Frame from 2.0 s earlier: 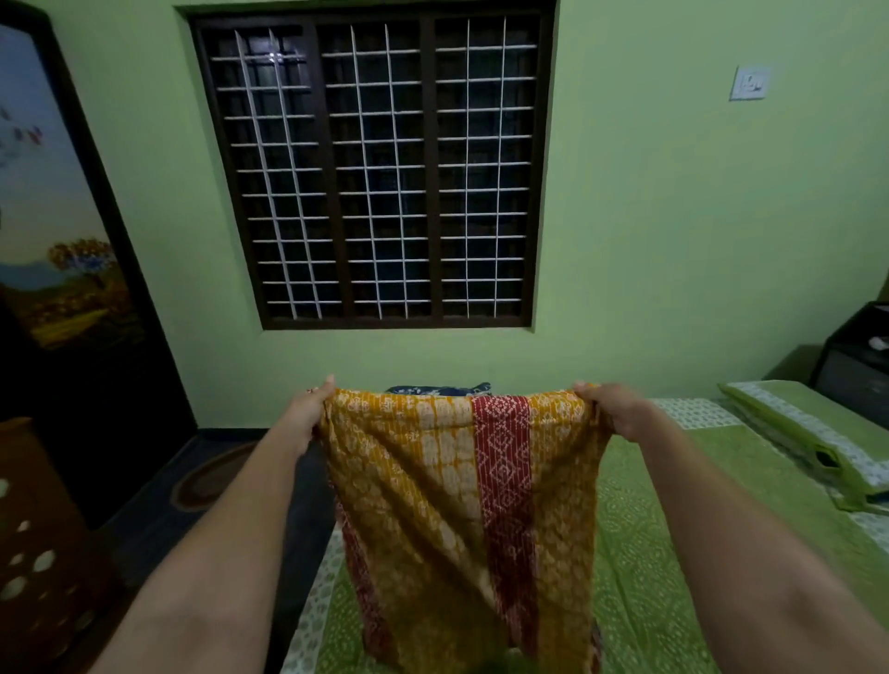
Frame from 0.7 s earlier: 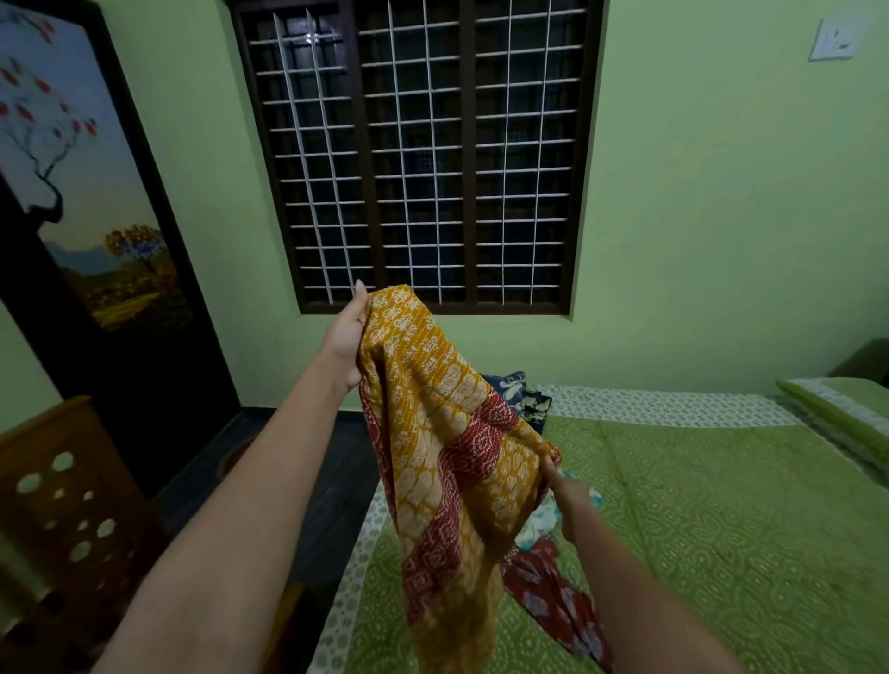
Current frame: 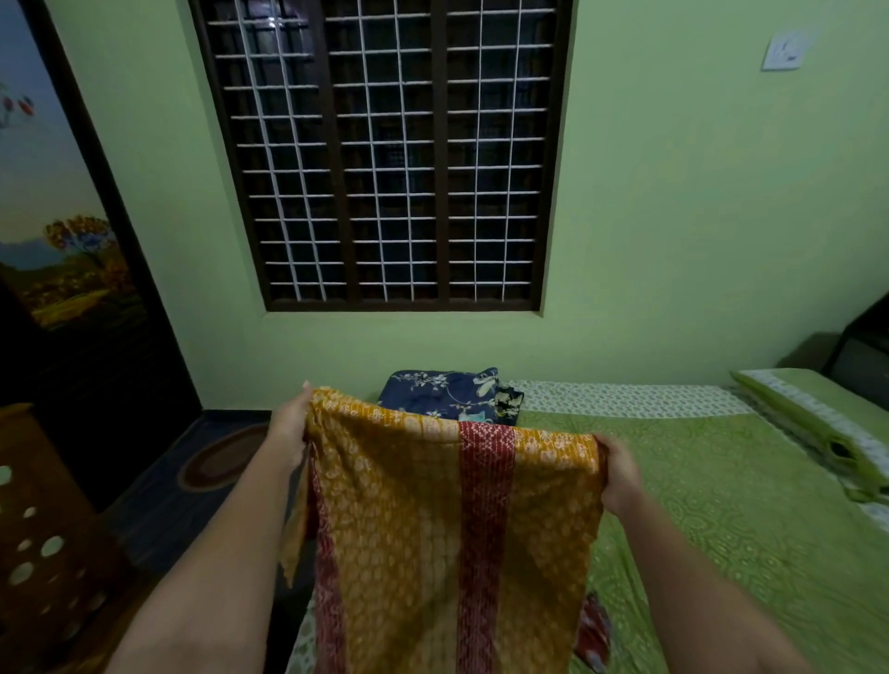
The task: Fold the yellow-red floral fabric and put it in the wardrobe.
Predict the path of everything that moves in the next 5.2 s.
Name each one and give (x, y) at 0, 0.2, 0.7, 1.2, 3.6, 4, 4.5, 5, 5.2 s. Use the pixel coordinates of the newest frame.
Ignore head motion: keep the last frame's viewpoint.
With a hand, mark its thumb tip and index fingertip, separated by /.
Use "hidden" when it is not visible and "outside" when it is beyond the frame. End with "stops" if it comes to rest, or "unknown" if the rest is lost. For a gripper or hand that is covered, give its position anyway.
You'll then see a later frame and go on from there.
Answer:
yellow-red floral fabric: (451, 542) (467, 536) (473, 563) (479, 545) (559, 429) (487, 400) (511, 453) outside outside
left hand: (314, 382)/(327, 400) (354, 439)/(349, 447) (354, 429)/(344, 447) (343, 396)/(338, 420) (519, 255)/(531, 242) (445, 245)/(452, 245) (458, 329)/(464, 330) (649, 442)/(650, 440) (763, 505)/(752, 495)
right hand: (590, 436)/(575, 443) (583, 454)/(580, 471) (600, 510)/(621, 532) (637, 403)/(633, 436) (518, 262)/(521, 245) (522, 349)/(535, 346) (599, 381)/(622, 389) outside outside

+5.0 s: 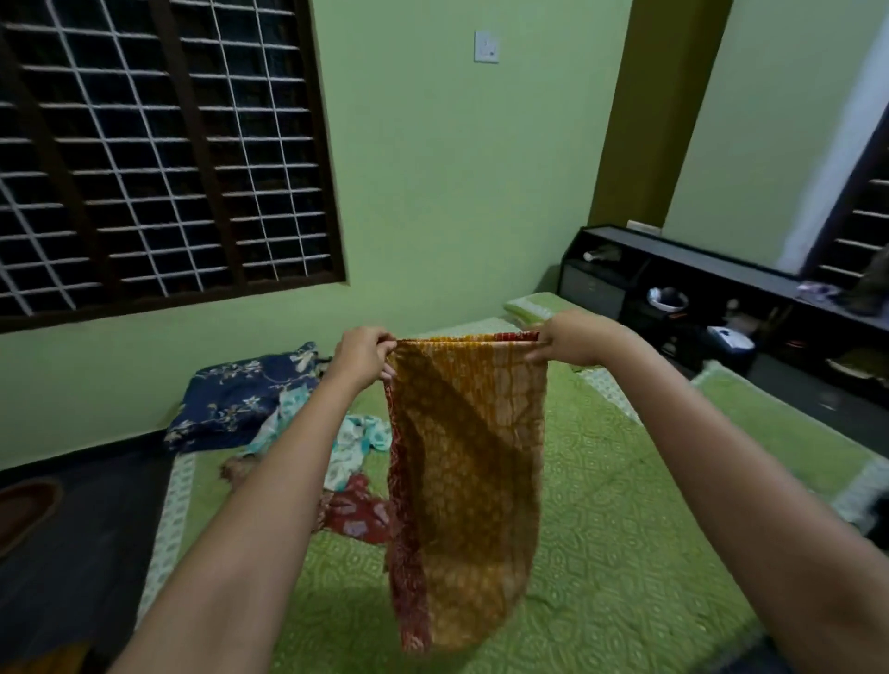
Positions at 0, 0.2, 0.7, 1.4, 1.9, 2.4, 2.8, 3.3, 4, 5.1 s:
yellow-red floral fabric: (465, 484) (541, 499) (579, 460) (528, 363) (524, 453) (529, 456) (543, 537) (545, 538) (546, 533) (543, 544)
left hand: (388, 344)/(392, 344) (453, 362)/(452, 360) (510, 351)/(508, 347) (504, 402)/(506, 397) (504, 542)/(512, 525) (519, 535)/(527, 539) (564, 636)/(561, 636) (505, 479)/(496, 489) (516, 453)/(505, 452) (492, 475)/(485, 487)
right hand: (525, 357)/(552, 363) (601, 376)/(627, 386) (612, 332)/(608, 330) (584, 397)/(577, 394) (580, 545)/(573, 528) (573, 545)/(569, 547) (612, 657)/(610, 665) (536, 519)/(541, 519) (535, 521)/(540, 516) (522, 489)/(527, 483)

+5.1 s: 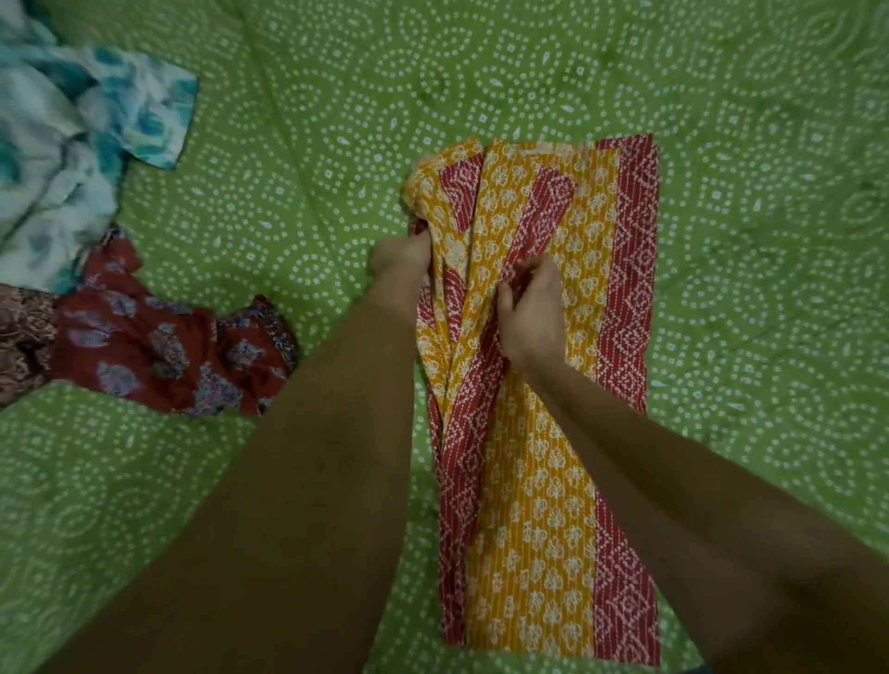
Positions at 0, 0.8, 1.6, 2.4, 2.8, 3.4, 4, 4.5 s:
yellow-red floral fabric: (528, 410) (529, 399) (516, 381) (515, 387) (540, 376) (517, 390) (501, 402) (529, 410)
left hand: (438, 233)/(422, 255) (277, 290)/(271, 331) (269, 376)/(242, 406) (277, 348)/(272, 340) (420, 192)/(390, 201) (225, 414)/(200, 384) (228, 418)/(220, 390) (235, 424)/(213, 455)
right hand: (505, 281)/(521, 262) (398, 373)/(405, 322) (349, 435)/(325, 403) (376, 344)/(388, 345) (443, 324)/(452, 320) (384, 423)/(377, 386) (392, 401)/(362, 372) (464, 381)/(494, 363)

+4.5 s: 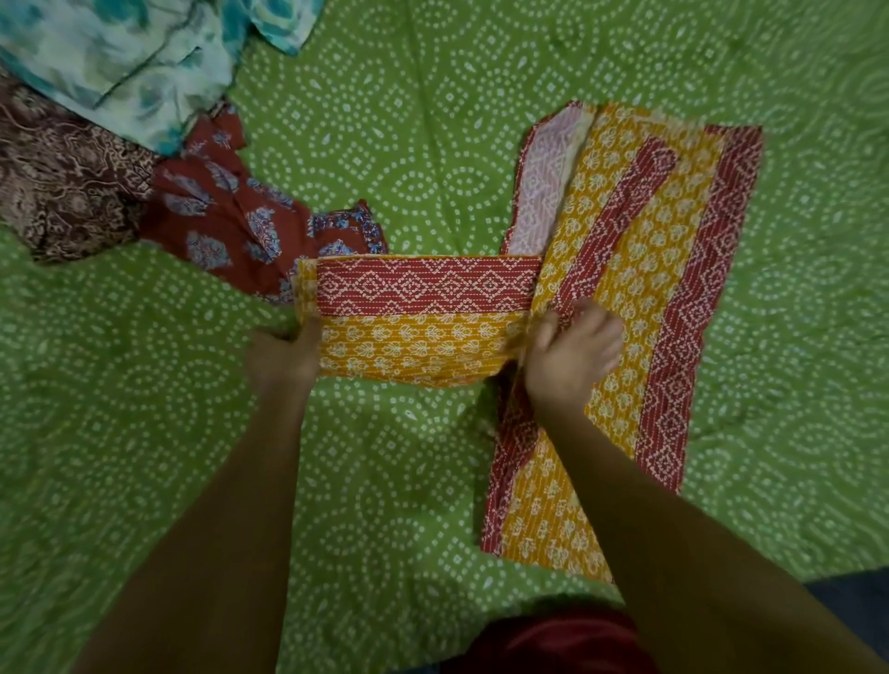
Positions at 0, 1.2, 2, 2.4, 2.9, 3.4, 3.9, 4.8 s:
yellow-red floral fabric: (611, 354) (607, 337) (610, 312) (629, 253) (609, 317) (596, 320) (611, 245) (606, 299)
left hand: (320, 319)/(289, 345) (599, 384)/(568, 314) (534, 374)/(564, 369) (581, 295)/(540, 291) (512, 382)/(499, 424) (483, 360)/(558, 336) (525, 245)/(517, 254) (555, 226)/(523, 199)
right hand: (552, 319)/(580, 309) (677, 348)/(687, 336) (661, 403)/(650, 395) (693, 319)/(663, 357) (669, 448)/(673, 477) (687, 401)/(639, 361) (678, 304)/(666, 301) (691, 297)/(696, 302)

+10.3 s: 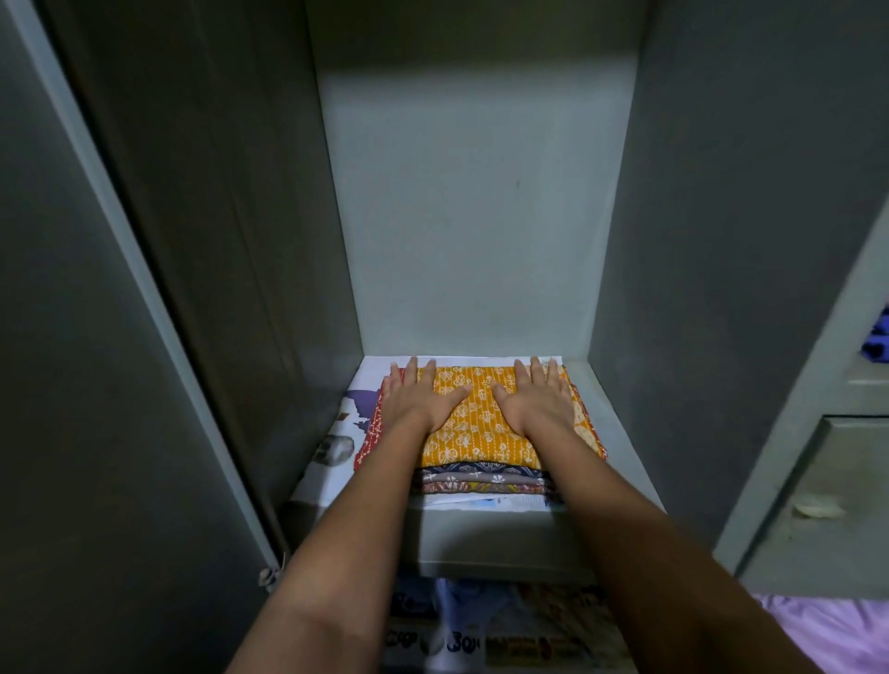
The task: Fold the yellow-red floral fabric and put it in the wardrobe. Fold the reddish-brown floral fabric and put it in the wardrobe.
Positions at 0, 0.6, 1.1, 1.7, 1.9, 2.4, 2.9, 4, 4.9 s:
yellow-red floral fabric: (476, 414) (485, 431) (485, 431) (485, 431) hidden hidden hidden hidden hidden
left hand: (470, 383)/(434, 355) (430, 320)/(415, 322) (639, 616)/(623, 561) unknown
right hand: (495, 378)/(521, 357) (557, 360)/(574, 364) outside unknown

